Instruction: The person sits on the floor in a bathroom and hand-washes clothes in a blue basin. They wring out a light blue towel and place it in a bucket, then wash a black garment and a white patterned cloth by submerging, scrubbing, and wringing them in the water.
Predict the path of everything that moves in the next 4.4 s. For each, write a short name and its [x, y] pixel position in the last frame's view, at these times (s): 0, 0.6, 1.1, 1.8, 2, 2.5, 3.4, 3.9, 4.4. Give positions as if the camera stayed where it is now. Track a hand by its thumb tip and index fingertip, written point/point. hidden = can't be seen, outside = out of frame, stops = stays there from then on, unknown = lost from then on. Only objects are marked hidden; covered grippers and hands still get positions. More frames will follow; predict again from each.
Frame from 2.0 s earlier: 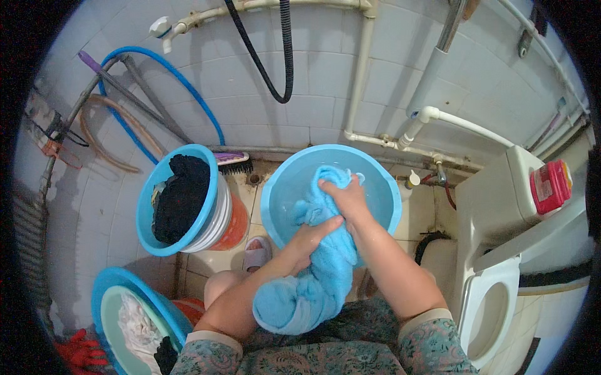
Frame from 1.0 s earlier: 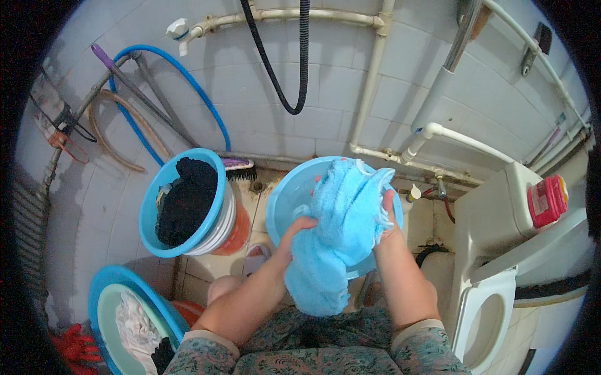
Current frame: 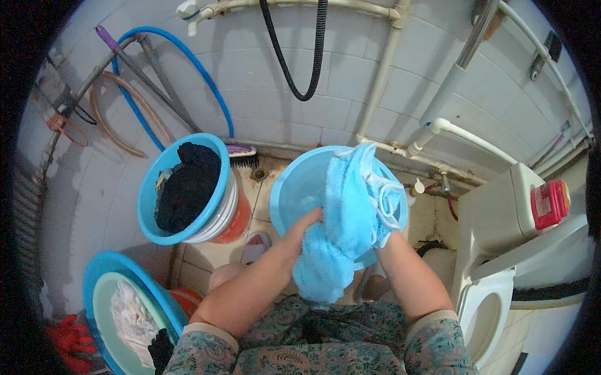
light blue towel: [345, 220] [338, 228] [329, 219] [235, 165] [285, 227] [301, 209] [281, 187] [294, 195] [280, 180]
left hand: [324, 206]/[340, 214] [324, 207]/[340, 215] [306, 212]/[329, 199] [134, 120]/[188, 80] [184, 177]/[224, 153] [264, 171]/[299, 158] [239, 184]/[272, 168] [245, 184]/[274, 172] [230, 168]/[248, 159]
right hand: [378, 172]/[340, 176] [353, 182]/[347, 172] [361, 218]/[357, 196] [347, 234]/[332, 221] [399, 169]/[381, 167] [341, 180]/[339, 168] [311, 243]/[307, 224] [331, 230]/[329, 223] [333, 189]/[323, 191]

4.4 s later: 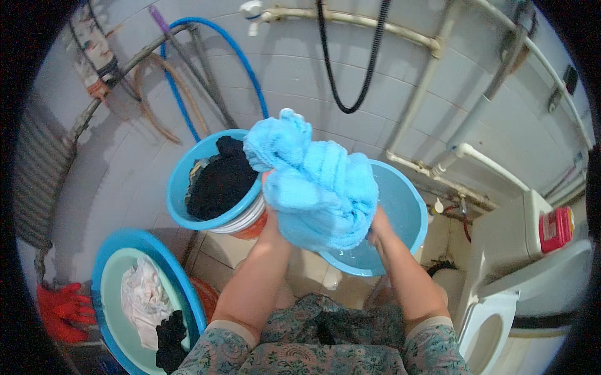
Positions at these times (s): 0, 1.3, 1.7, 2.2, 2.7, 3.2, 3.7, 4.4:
light blue towel: [315, 186] [206, 173] [202, 183] stops
small black garment: [171, 340] [171, 340] [171, 340] [180, 347] [158, 297] [342, 253] [299, 239] [305, 239]
left hand: [273, 167]/[291, 161] [186, 186]/[201, 169] [215, 185]/[228, 180] [184, 367]/[165, 344] [117, 299]/[129, 283] [327, 244]/[333, 223] [298, 215]/[293, 217] [310, 214]/[307, 211]
right hand: [361, 200]/[351, 201] [312, 169]/[310, 164] [333, 183]/[324, 180] [358, 193]/[352, 192] [307, 250]/[285, 241] [345, 259]/[338, 237] [413, 218]/[425, 214] [421, 225]/[424, 218]

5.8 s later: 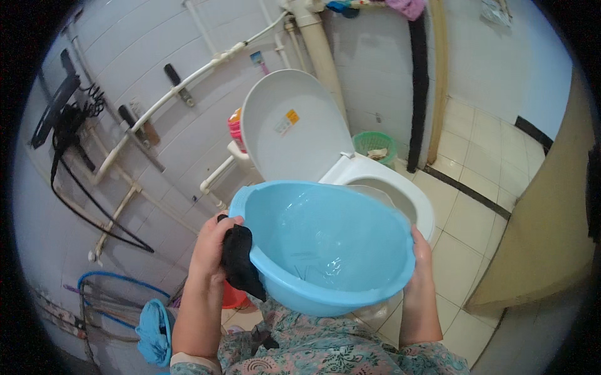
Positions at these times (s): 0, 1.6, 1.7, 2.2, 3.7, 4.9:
small black garment: [240, 260] [248, 153] [220, 152] [126, 278] [199, 300] [216, 274]
light blue wash basin marked M: [321, 247] [322, 136] [304, 129] [137, 184] [215, 273] [215, 273]
black faucet handle: [77, 117] [77, 117] [77, 117] hidden [78, 130] hidden
left hand: [237, 218]/[239, 219] [338, 195]/[337, 162] [309, 187]/[307, 154] [100, 244]/[96, 230] [178, 288]/[181, 285] [209, 279]/[208, 276]
right hand: [413, 227]/[397, 226] [334, 188]/[317, 186] [333, 186]/[316, 184] [226, 130]/[221, 130] [78, 115]/[93, 112] [206, 242]/[208, 240]

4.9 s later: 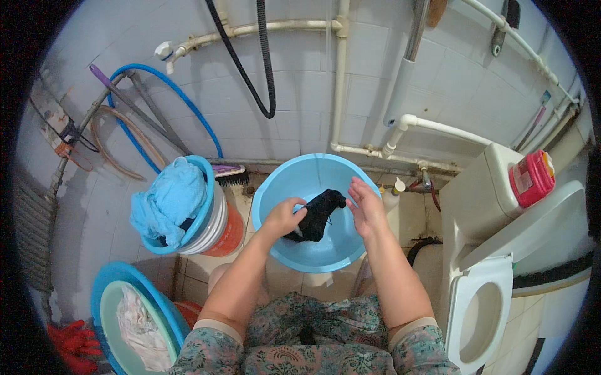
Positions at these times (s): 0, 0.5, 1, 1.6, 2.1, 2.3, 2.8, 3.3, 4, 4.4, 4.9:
small black garment: [316, 215] [313, 217] [309, 197] [311, 198] [308, 198] [298, 204] [324, 183] [315, 199] [300, 194] [307, 199] [311, 198]
left hand: [304, 211]/[303, 204] [298, 243]/[296, 239] [281, 173]/[286, 168] [278, 176]/[279, 163] [277, 167]/[279, 157] [282, 168]/[286, 157] [290, 222]/[294, 187] [302, 180]/[303, 178] [291, 182]/[288, 158] [303, 187]/[305, 166] [306, 188]/[298, 174]
right hand: [356, 183]/[353, 177] [355, 180]/[351, 174] [326, 193]/[329, 183] [349, 176]/[343, 167] [340, 189]/[356, 164] [302, 217]/[308, 196] [344, 171]/[332, 167] [339, 177]/[342, 177] [319, 188]/[317, 184] [308, 202]/[314, 199] [334, 174]/[323, 172]

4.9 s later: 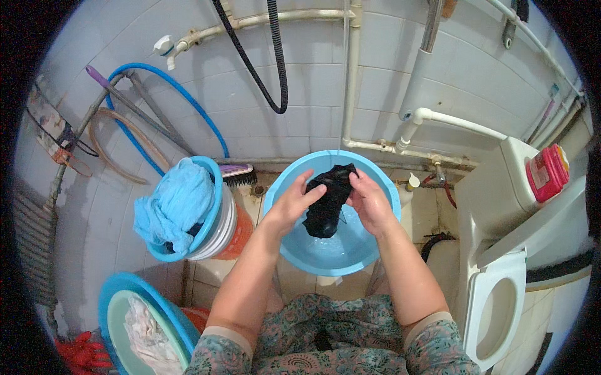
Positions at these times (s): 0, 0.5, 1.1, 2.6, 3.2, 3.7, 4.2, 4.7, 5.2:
small black garment: [328, 199] [343, 194] [317, 189] [339, 184] [341, 183] [337, 185] [330, 198] [324, 194] [338, 192]
left hand: [323, 188]/[313, 173] [332, 207]/[321, 176] [299, 165]/[321, 161] [327, 169]/[324, 162] [309, 148]/[322, 137] [310, 155]/[306, 141] [313, 149]/[313, 146] [313, 146]/[314, 144] [329, 145]/[334, 146]
right hand: [353, 173]/[340, 171] [372, 157]/[360, 150] [364, 182]/[369, 165] [354, 160]/[342, 164] [372, 159]/[383, 156] [366, 156]/[363, 152] [345, 177]/[353, 161] [346, 163]/[340, 169] [364, 158]/[369, 152]

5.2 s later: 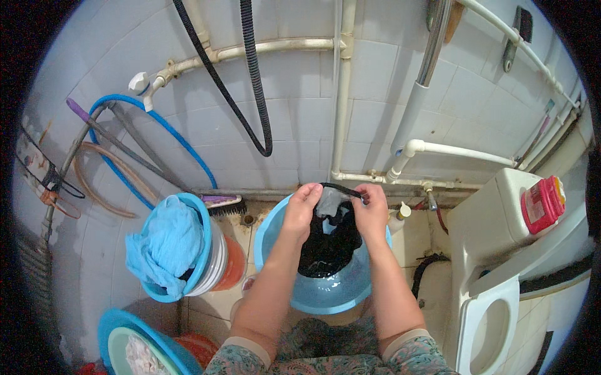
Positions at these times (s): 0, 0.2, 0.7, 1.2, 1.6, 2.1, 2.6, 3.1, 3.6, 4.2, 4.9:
small black garment: [329, 234] [330, 224] [324, 206] [316, 211] [329, 232] [322, 263] [336, 253] [317, 260] [323, 267] [321, 238] [321, 251]
left hand: [319, 186]/[323, 186] [315, 181]/[322, 176] [297, 175]/[297, 163] [299, 183]/[309, 187] [297, 198]/[300, 208] [304, 283]/[309, 264] [312, 231]/[314, 228] [314, 287]/[318, 276] [321, 261]/[321, 255] [299, 221]/[315, 221] [310, 238]/[305, 235]
right hand: [355, 198]/[359, 191] [356, 201]/[356, 194] [359, 183]/[350, 181] [308, 211]/[310, 207] [357, 188]/[359, 189] [349, 215]/[350, 213] [360, 221]/[360, 217] [354, 226]/[356, 222] [349, 217]/[344, 214] [343, 218]/[326, 225] [336, 227]/[345, 225]

